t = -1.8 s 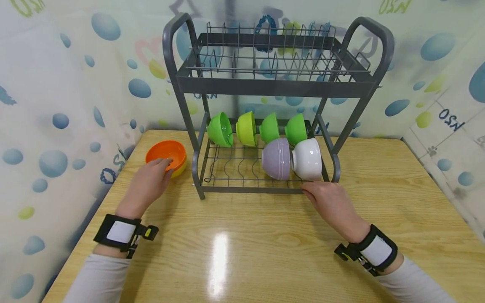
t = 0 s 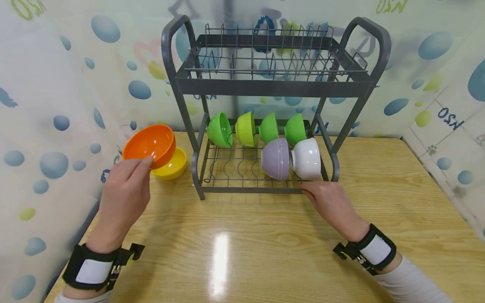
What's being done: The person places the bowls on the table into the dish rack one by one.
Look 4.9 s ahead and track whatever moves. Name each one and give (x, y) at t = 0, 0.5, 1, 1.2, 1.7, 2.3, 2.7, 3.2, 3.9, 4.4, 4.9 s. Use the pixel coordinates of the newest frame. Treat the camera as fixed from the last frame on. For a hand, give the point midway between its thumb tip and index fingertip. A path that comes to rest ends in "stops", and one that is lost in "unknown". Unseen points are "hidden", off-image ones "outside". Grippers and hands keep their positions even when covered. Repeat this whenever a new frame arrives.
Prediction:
orange bowl: (150, 146) (170, 163) (210, 177) (225, 181) (247, 194) (249, 195) (248, 191) (247, 178) (238, 159) (237, 147) (240, 152)
left hand: (148, 164) (165, 184) (201, 199) (215, 205) (235, 215) (237, 217) (230, 206) (189, 167) (190, 160) (194, 165) (193, 166)
right hand: (298, 192) (298, 192) (299, 191) (293, 189) (265, 208) (264, 213) (262, 209) (260, 196) (248, 168) (245, 154) (246, 156)

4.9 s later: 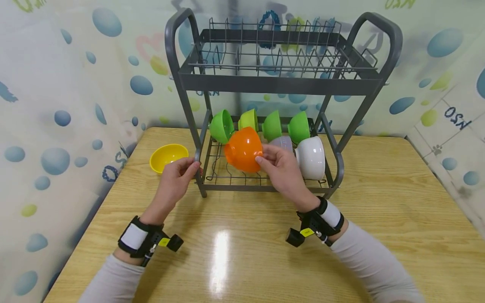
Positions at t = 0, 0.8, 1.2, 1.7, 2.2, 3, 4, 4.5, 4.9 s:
left hand: (196, 164) (197, 164) (196, 164) (196, 164) (196, 164) (196, 164) (196, 164) (194, 164) (175, 158)
right hand: (250, 154) (249, 162) (248, 160) (246, 159) (242, 161) (242, 164) (285, 189) (290, 188) (290, 188)

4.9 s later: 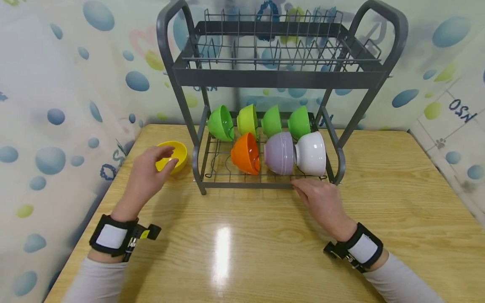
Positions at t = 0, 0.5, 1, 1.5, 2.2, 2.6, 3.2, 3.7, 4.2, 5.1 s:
yellow bowl: (172, 157) (172, 157) (167, 156) (166, 157) (144, 149) (158, 165) (214, 186) (236, 193) (240, 195) (231, 183)
left hand: (172, 156) (168, 168) (169, 173) (165, 172) (148, 170) (159, 189) (206, 209) (226, 215) (229, 216) (185, 154)
right hand: (290, 185) (289, 186) (289, 186) (289, 186) (289, 187) (289, 186) (288, 186) (261, 199) (255, 212) (247, 197)

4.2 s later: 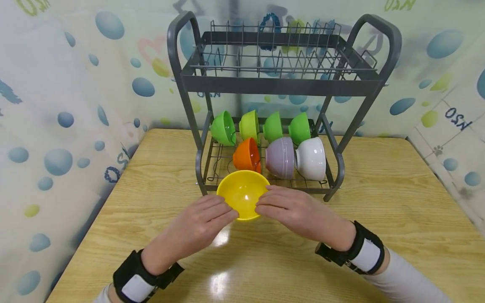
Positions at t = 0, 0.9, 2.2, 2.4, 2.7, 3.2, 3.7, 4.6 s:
yellow bowl: (243, 194) (237, 182) (222, 149) (222, 151) (222, 155) (220, 158) (219, 157) hidden
left hand: (232, 217) (190, 156) (187, 106) stops
right hand: (256, 213) (249, 199) (233, 149) (231, 150) (230, 153) (225, 156) (220, 157) unknown

